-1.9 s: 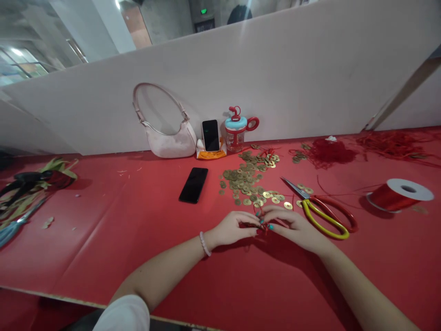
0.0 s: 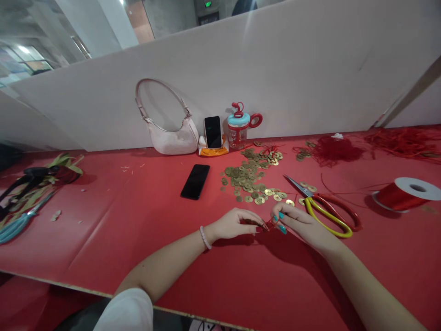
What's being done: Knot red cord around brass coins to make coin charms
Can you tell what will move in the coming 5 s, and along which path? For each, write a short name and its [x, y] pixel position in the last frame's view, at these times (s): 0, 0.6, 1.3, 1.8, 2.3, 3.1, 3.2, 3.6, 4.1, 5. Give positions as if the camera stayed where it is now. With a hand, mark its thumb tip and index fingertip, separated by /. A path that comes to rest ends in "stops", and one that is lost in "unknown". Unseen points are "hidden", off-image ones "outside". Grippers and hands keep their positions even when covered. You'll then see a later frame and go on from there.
brass coin charm with red cord: [264, 226] [263, 228] [264, 229] [264, 228] [261, 227] [261, 219] [261, 218] [261, 216] [261, 216] [252, 209]
left hand: [265, 231]/[267, 231] [265, 233]/[267, 232] [266, 234]/[267, 233] [265, 235]/[267, 234] [266, 235]/[268, 235] [260, 228]/[264, 227] [260, 227]/[264, 225] [259, 223]/[264, 220] [258, 220]/[265, 218] [251, 211]/[257, 209]
right hand: [276, 214]/[276, 221] [269, 218]/[270, 221] [272, 227]/[272, 227] [270, 226]/[270, 229] [265, 224]/[263, 227] [266, 217]/[266, 222] [265, 217]/[266, 222] [268, 215]/[263, 215] [266, 217]/[266, 219] [272, 217]/[264, 218]

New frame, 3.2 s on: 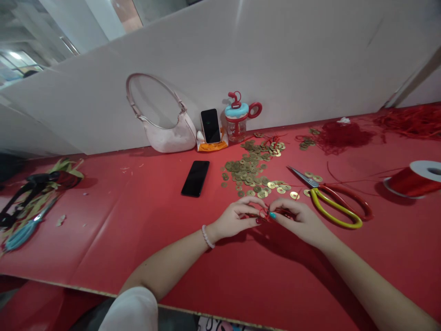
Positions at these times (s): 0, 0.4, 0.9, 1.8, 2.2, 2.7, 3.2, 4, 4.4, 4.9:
brass coin charm with red cord: [264, 213] [264, 211] [265, 211] [255, 204] [251, 202] [262, 211] [262, 212] [268, 226] [264, 221] [257, 208]
left hand: [263, 223]/[268, 220] [263, 218]/[268, 215] [262, 216]/[268, 213] [253, 207]/[260, 204] [250, 203]/[257, 201] [260, 216]/[267, 216] [260, 215]/[267, 213] [269, 234]/[275, 234] [263, 222]/[270, 220] [258, 210]/[262, 207]
right hand: [269, 212]/[270, 217] [272, 210]/[266, 210] [270, 212]/[270, 213] [276, 211]/[268, 212] [280, 212]/[272, 213] [274, 210]/[263, 207] [272, 211]/[269, 212] [270, 210]/[268, 213] [275, 204]/[273, 201] [276, 207]/[276, 199]

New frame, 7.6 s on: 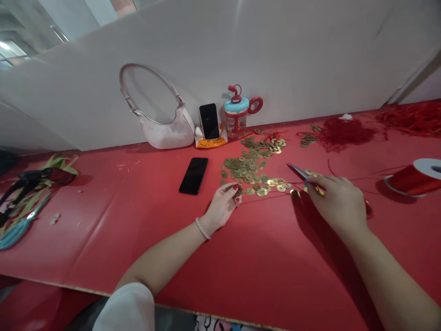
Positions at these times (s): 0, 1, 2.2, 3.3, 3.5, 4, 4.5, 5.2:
brass coin charm with red cord: [238, 194] [253, 203] [261, 215] [260, 215] [260, 217] stops
left hand: [238, 187]/[239, 186] [256, 203]/[258, 203] [261, 218]/[268, 214] [260, 217]/[268, 216] [261, 218]/[267, 218] stops
right hand: [310, 184]/[307, 183] [281, 211]/[280, 214] [273, 214]/[265, 218] [274, 213]/[265, 214] [273, 216]/[265, 216] [280, 211]/[276, 215] [280, 210]/[274, 213] [273, 219]/[269, 226]

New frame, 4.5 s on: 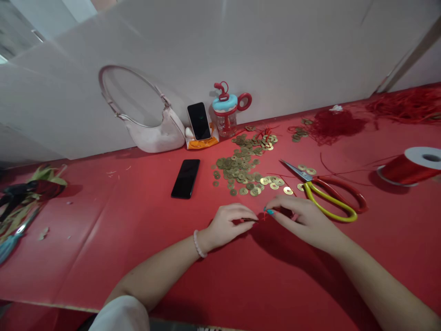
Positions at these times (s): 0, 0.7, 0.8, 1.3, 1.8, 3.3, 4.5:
brass coin charm with red cord: [257, 219] [256, 220] [256, 221] [257, 225] [251, 216] [240, 198] [251, 211]
left hand: [255, 222]/[259, 223] [255, 223]/[261, 220] [255, 223]/[261, 220] [258, 230]/[263, 229] [252, 218]/[255, 216] [240, 200]/[243, 196] [249, 211]/[255, 209]
right hand: [272, 211]/[266, 215] [266, 220]/[262, 227] [267, 220]/[263, 228] [270, 215]/[265, 222] [262, 212]/[259, 211] [267, 209]/[272, 218] [258, 214]/[257, 216]

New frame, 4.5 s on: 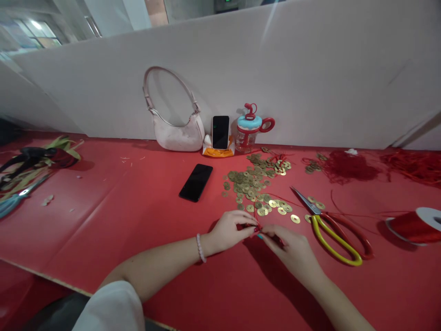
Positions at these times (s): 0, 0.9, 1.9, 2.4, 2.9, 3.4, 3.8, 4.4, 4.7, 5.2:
brass coin charm with red cord: [257, 229] [258, 230] [259, 232] [260, 232] [262, 239] [261, 239] [261, 234] [255, 222] [254, 221] [259, 228]
left hand: [256, 228]/[262, 228] [258, 233]/[263, 232] [257, 234]/[263, 234] [260, 236]/[264, 236] [261, 243]/[265, 243] [262, 243]/[267, 244] [260, 238]/[266, 238] [255, 222]/[259, 221] [253, 221]/[256, 219] [257, 229]/[262, 228]
right hand: [264, 233]/[262, 236] [267, 229]/[266, 231] [336, 211]/[342, 209] [274, 232]/[264, 225] [271, 231]/[267, 231] [268, 232]/[268, 239] [271, 227]/[265, 216] [270, 233]/[266, 236] [274, 236]/[274, 242] [274, 229]/[260, 223]

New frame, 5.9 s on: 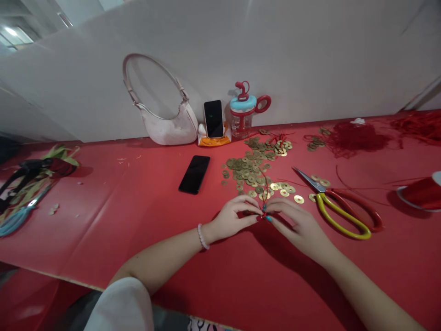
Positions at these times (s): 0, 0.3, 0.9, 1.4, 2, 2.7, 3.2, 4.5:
brass coin charm with red cord: [262, 216] [262, 217] [263, 217] [262, 221] [266, 230] [260, 214] [258, 214] [264, 221]
left hand: [261, 218]/[265, 216] [263, 219]/[266, 217] [263, 220]/[266, 219] [264, 224]/[266, 223] [266, 235]/[272, 235] [260, 215]/[262, 214] [259, 214]/[261, 214] [262, 223]/[267, 223]
right hand: [271, 215]/[266, 215] [270, 216]/[265, 215] [269, 217]/[267, 219] [272, 214]/[266, 217] [271, 211]/[267, 214] [270, 226]/[264, 223] [274, 218]/[268, 220] [273, 215]/[272, 215]

